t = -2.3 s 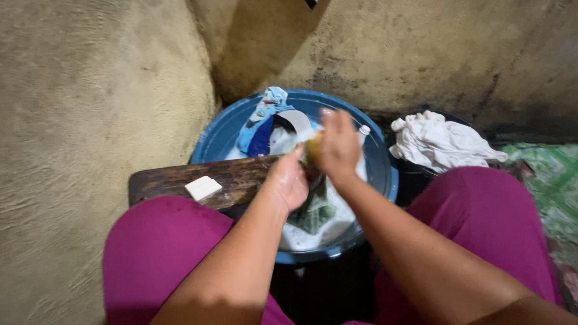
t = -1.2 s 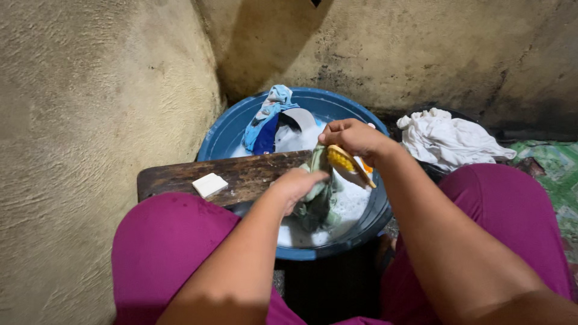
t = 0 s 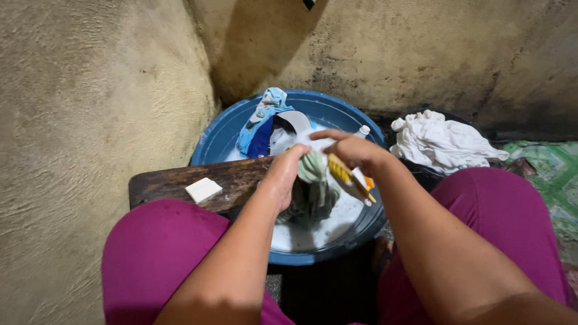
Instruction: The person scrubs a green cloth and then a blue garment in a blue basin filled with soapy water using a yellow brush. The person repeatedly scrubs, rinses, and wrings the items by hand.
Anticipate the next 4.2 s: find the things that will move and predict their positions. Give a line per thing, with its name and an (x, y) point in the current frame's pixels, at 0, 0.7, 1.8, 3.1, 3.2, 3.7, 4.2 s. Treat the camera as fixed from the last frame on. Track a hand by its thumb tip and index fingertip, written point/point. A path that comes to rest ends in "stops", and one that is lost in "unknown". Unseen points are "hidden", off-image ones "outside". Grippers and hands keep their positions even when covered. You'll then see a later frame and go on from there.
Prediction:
light green cloth: (312, 185) (313, 218) (309, 170) (305, 195) (312, 173) (296, 170) (312, 186)
yellow scrub brush: (349, 178) (277, 169) (341, 186) (304, 150) (329, 152) (335, 174) (319, 136)
left hand: (306, 147)/(316, 153) (309, 151)/(328, 152) (292, 125)/(316, 128) (296, 147)/(314, 150) (301, 141)/(321, 143) (288, 133)/(309, 136) (306, 137)/(320, 145)
right hand: (326, 156)/(314, 145) (283, 138)/(292, 143) (343, 138)/(343, 150) (307, 134)/(309, 145) (330, 127)/(325, 140) (322, 146)/(316, 147) (320, 103)/(321, 114)

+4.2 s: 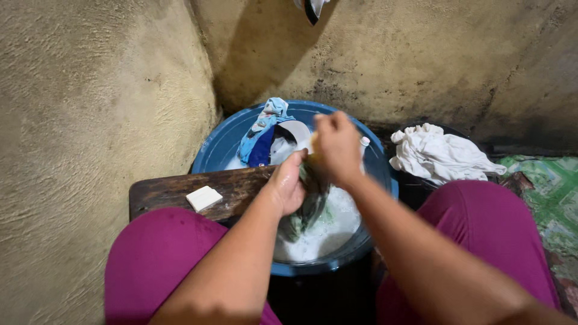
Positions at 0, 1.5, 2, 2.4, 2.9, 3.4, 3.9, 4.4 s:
light green cloth: (308, 199) (318, 180) (314, 181) (317, 202) (308, 220) (305, 189) (307, 219) (312, 182)
yellow scrub brush: (315, 150) (336, 153) (353, 173) (331, 168) (293, 158) (351, 187) (302, 155) (329, 154)
left hand: (302, 150)/(316, 158) (306, 148)/(330, 146) (296, 141)/(316, 142) (325, 179)/(331, 182) (301, 143)/(322, 153) (288, 145)/(313, 149) (299, 145)/(322, 146) (300, 151)/(322, 148)
right hand: (316, 118)/(317, 128) (333, 115)/(337, 130) (331, 129)/(333, 130) (301, 160)/(307, 157) (307, 127)/(306, 141) (327, 154)/(327, 160) (315, 125)/(317, 131) (326, 115)/(331, 128)

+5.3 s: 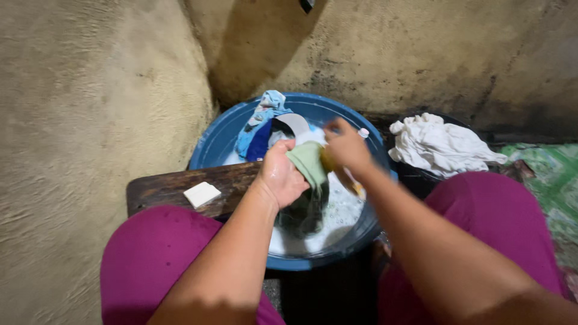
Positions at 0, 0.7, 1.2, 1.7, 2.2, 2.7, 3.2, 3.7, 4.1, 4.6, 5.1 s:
light green cloth: (308, 185) (302, 226) (311, 214) (310, 186) (318, 210) (315, 183) (318, 195) (312, 197) (309, 218) (307, 222) (304, 211)
yellow scrub brush: (341, 172) (269, 160) (290, 147) (348, 167) (314, 148) (367, 172) (341, 151) (329, 168) (273, 161) (277, 154) (304, 199)
left hand: (294, 142)/(322, 145) (310, 152)/(314, 147) (300, 137)/(321, 138) (314, 160)/(317, 165) (303, 140)/(323, 144) (292, 139)/(313, 140) (322, 176)/(324, 180) (316, 175)/(321, 175) (302, 156)/(317, 166) (299, 150)/(321, 150) (290, 146)/(307, 159)
right hand: (323, 131)/(322, 128) (277, 131)/(285, 135) (296, 116)/(295, 121) (327, 137)/(328, 141) (320, 120)/(325, 129) (332, 128)/(338, 130) (310, 128)/(311, 134) (306, 163)/(316, 159) (271, 132)/(283, 138) (288, 129)/(283, 121) (286, 181)/(290, 175)

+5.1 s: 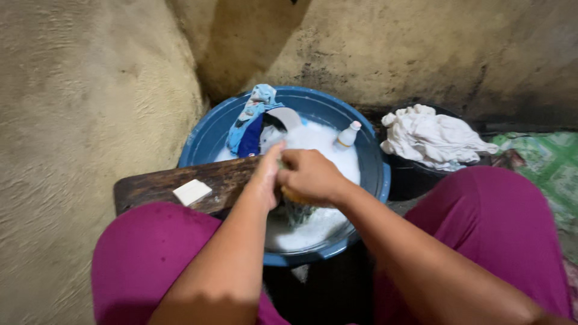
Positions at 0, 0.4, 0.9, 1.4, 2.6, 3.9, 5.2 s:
light green cloth: (297, 208) (293, 224) (305, 185) (307, 173) (283, 200) (295, 186) (299, 190)
yellow scrub brush: (296, 195) (322, 185) (354, 172) (347, 173) (302, 236) (338, 180) (339, 174)
left hand: (281, 142)/(300, 154) (283, 149)/(306, 147) (287, 151)/(312, 147) (280, 127)/(310, 128) (282, 179)/(288, 185) (288, 149)/(300, 151) (306, 166)/(307, 172)
right hand: (278, 177)/(282, 171) (288, 132)/(291, 139) (304, 125)/(305, 137) (353, 128)/(350, 140) (280, 220)/(277, 215) (314, 151)/(310, 153) (328, 143)/(322, 146)

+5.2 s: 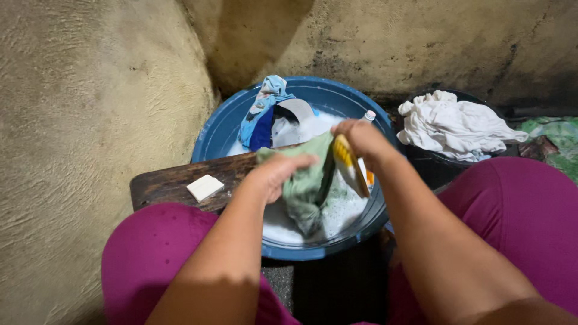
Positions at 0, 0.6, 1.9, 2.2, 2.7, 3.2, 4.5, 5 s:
light green cloth: (307, 182) (312, 186) (309, 199) (307, 194) (295, 155) (312, 193) (313, 202) (299, 179)
yellow scrub brush: (350, 165) (343, 157) hidden (343, 185) stops
left hand: (314, 158)/(315, 164) (302, 146)/(326, 148) (304, 142)/(313, 145) (294, 139)/(307, 146) (230, 110)/(263, 100) (303, 148)/(313, 151) (294, 145)/(311, 147) (275, 167)/(265, 182)
right hand: (337, 133)/(332, 136) (327, 116)/(331, 127) (307, 120)/(308, 143) (305, 138)/(310, 151) (310, 148)/(305, 154) (309, 121)/(312, 140) (296, 123)/(298, 139) (271, 114)/(276, 110)

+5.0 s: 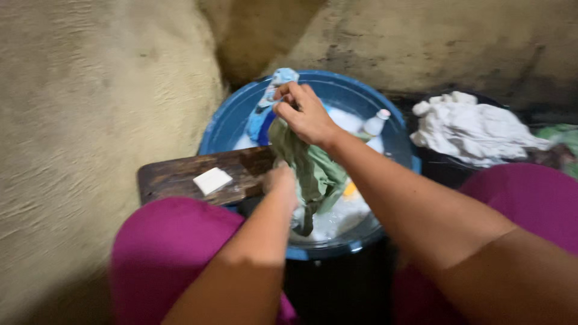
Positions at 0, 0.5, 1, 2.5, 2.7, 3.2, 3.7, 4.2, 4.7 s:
light green cloth: (309, 173) (289, 164) (307, 173) (315, 158) (315, 152) (302, 170) (316, 162) (319, 164) (318, 128)
yellow scrub brush: (350, 190) (350, 190) (350, 190) (350, 190) (350, 190) (350, 190) (350, 190) (350, 190) (348, 175)
left hand: (284, 160)/(273, 175) (300, 178)/(278, 175) (299, 152)/(275, 132) (301, 111)/(309, 116) (289, 98)/(308, 110) (288, 97)/(304, 108) (321, 104)/(327, 115) (322, 104)/(328, 115) (303, 62)/(321, 72)
right hand: (284, 105)/(288, 101) (326, 170)/(327, 167) (303, 154)/(300, 153) (325, 109)/(332, 126) (357, 102)/(338, 126) (316, 137)/(315, 134) (324, 118)/(323, 120) (352, 146)/(352, 144) (347, 169)/(352, 173)

